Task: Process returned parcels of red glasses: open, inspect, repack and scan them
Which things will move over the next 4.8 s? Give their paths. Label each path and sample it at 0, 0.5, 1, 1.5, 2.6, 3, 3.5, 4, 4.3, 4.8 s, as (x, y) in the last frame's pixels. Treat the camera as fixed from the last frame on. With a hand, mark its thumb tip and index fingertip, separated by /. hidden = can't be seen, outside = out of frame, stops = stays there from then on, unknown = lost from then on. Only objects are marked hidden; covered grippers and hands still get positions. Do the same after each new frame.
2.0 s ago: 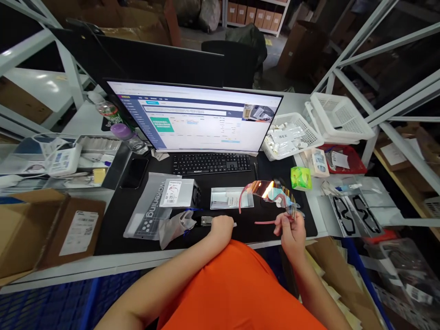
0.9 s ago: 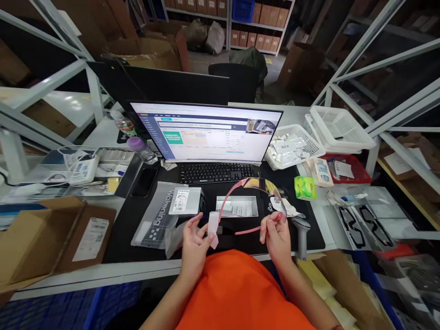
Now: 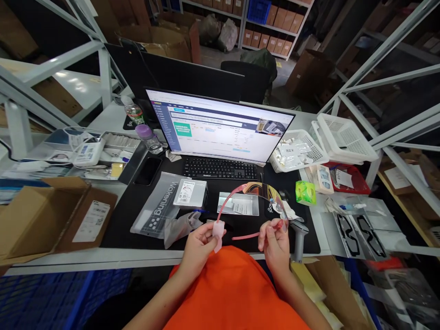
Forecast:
red sunglasses: (256, 194) (244, 196) (239, 217) (237, 248) (229, 230) (220, 229) (222, 228) (215, 234) (216, 228) (214, 230)
small translucent protective strip: (218, 235) (211, 237) (214, 229) (237, 247) (224, 229) (218, 229) (221, 226) (213, 229) (216, 226) (215, 225)
left hand: (223, 235)/(221, 226) (210, 225)/(215, 225) (211, 220)/(215, 221) (218, 253)/(225, 254) (196, 231)/(202, 231) (198, 230)/(205, 229) (202, 232)/(205, 230) (192, 228)/(193, 232) (195, 230)/(195, 235) (197, 228)/(196, 236)
right hand: (270, 225)/(270, 228) (262, 225)/(260, 225) (259, 226)/(260, 234) (249, 239)/(250, 240) (247, 236)/(244, 234) (235, 234)/(232, 234) (240, 230)/(236, 231) (235, 235)/(229, 235) (235, 230)/(231, 230) (232, 231)/(226, 231)

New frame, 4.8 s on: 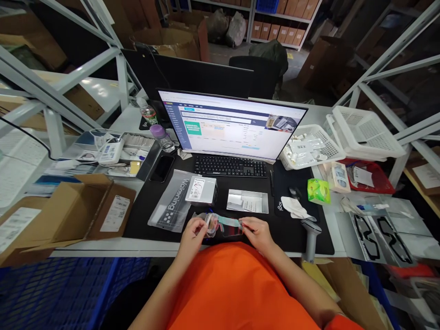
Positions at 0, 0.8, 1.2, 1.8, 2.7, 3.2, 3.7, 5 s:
red sunglasses: (223, 225) (219, 224) (212, 228) (211, 222) (204, 224) (206, 232) hidden hidden
gray drawstring pouch: (203, 222) (203, 222) (203, 222) (203, 222) (203, 222) (203, 222) (187, 236) (201, 232)
small translucent protective strip: (225, 221) (219, 226) (212, 221) (208, 221) (203, 219) hidden hidden hidden
left hand: (208, 223)/(206, 230) (207, 223)/(207, 229) (201, 220)/(201, 226) (204, 224)/(203, 229) (203, 230)/(202, 234) (208, 242)/(209, 247) (210, 254)/(211, 257) (199, 240)/(199, 243)
right hand: (242, 227)/(236, 227) (231, 223)/(228, 230) (227, 229)/(220, 230) (221, 222)/(218, 228) (210, 226)/(208, 225) (207, 236)/(205, 234) (209, 245)/(209, 244) (220, 255)/(218, 248)

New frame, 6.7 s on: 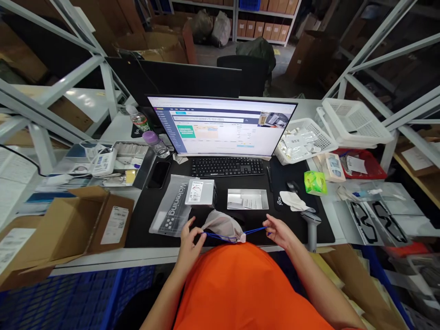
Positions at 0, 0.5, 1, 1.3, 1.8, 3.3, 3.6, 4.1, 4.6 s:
gray drawstring pouch: (223, 226) (233, 229) (238, 215) (210, 231) (214, 228) hidden hidden hidden hidden
black glasses case: (226, 221) (226, 221) (221, 230) (215, 239) (216, 238) (245, 227) (243, 228) (247, 239) (322, 254)
left hand: (206, 234)/(204, 237) (226, 242)/(227, 241) (212, 239)/(218, 234) (211, 243)/(218, 239) (212, 241)/(212, 233) (219, 238)/(226, 221) (219, 236)/(227, 220) (218, 242)/(209, 217) (247, 232)/(235, 201)
right hand: (265, 214)/(265, 223) (234, 244)/(226, 218) (238, 219)/(242, 200) (215, 232)/(210, 222) (214, 234)/(205, 225) (243, 229)/(243, 229) (244, 234)/(246, 234) (235, 229)/(232, 231) (261, 248)/(253, 242)

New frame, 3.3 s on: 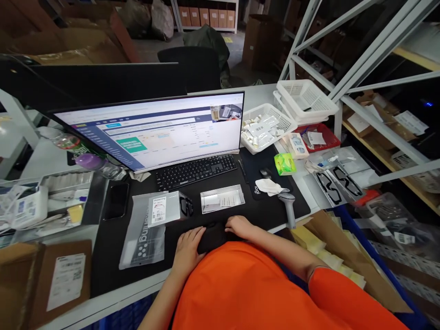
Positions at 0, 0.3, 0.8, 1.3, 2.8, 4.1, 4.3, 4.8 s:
black glasses case: (214, 237) (209, 240) (175, 277) hidden (220, 278) (192, 237) (217, 217) (215, 199)
left hand: (201, 249)/(205, 229) (201, 248)/(206, 227) (196, 256)/(179, 234) (214, 242)/(204, 209) (230, 267)/(225, 220) (197, 251)/(203, 220) (217, 227)/(234, 202) (216, 219)/(199, 198)
right hand: (225, 231)/(227, 230) (226, 236)/(229, 235) (205, 241)/(204, 243) (226, 258)/(217, 254) (237, 197)/(237, 204) (233, 210)/(228, 194) (237, 213)/(239, 189) (232, 193)/(237, 184)

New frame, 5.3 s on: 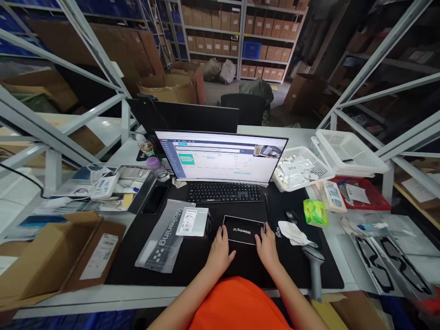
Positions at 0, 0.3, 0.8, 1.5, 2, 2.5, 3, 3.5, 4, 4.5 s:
black glasses case: (243, 230) (240, 229) (241, 228) (260, 240) (256, 250) (254, 256) (254, 258) hidden hidden hidden
silver inner box tray: (243, 231) (240, 230) (242, 229) (252, 239) (249, 251) (253, 258) (253, 260) (235, 260) hidden hidden
silver box sleeve with glasses print: (194, 222) (197, 219) (184, 228) (180, 253) (191, 255) (206, 262) (209, 265) (209, 264) (209, 262) (218, 247)
left hand: (231, 249)/(226, 226) (215, 226)/(201, 210) (181, 233)/(154, 225) (154, 270)/(160, 260) (165, 266)/(173, 255) (184, 268)/(186, 257) (190, 270)/(193, 260) (199, 272)/(194, 263) (199, 271)/(187, 242) (207, 266)/(203, 237)
right hand: (255, 233)/(257, 226) (258, 234)/(260, 221) (253, 247)/(255, 216) (267, 257)/(266, 231) (267, 266)/(262, 236) (274, 272)/(263, 240) (280, 265)/(265, 239) (237, 284)/(236, 234) (268, 229)/(270, 215) (289, 221)/(294, 212)

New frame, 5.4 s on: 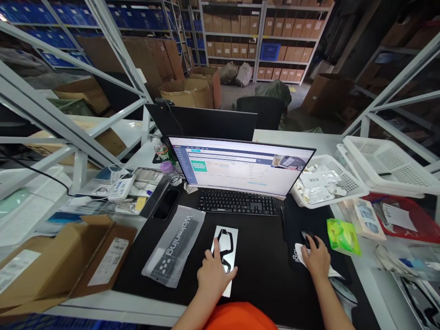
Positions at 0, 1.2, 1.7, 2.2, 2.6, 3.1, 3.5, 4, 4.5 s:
frosted Wakening plastic bag: (175, 246) (176, 248) (162, 250) (161, 244) stops
left hand: (231, 265)/(213, 239) (160, 252)/(158, 254) (153, 250)/(149, 248) (206, 222)/(208, 215) (214, 210)/(216, 205) stops
right hand: (307, 246)/(307, 236) (306, 244)/(308, 237) (306, 244)/(308, 236) (303, 239)/(308, 232) (241, 217)/(242, 207) (225, 212)/(225, 207) (233, 206)/(237, 198) (239, 204)/(242, 197) (237, 206)/(240, 198)

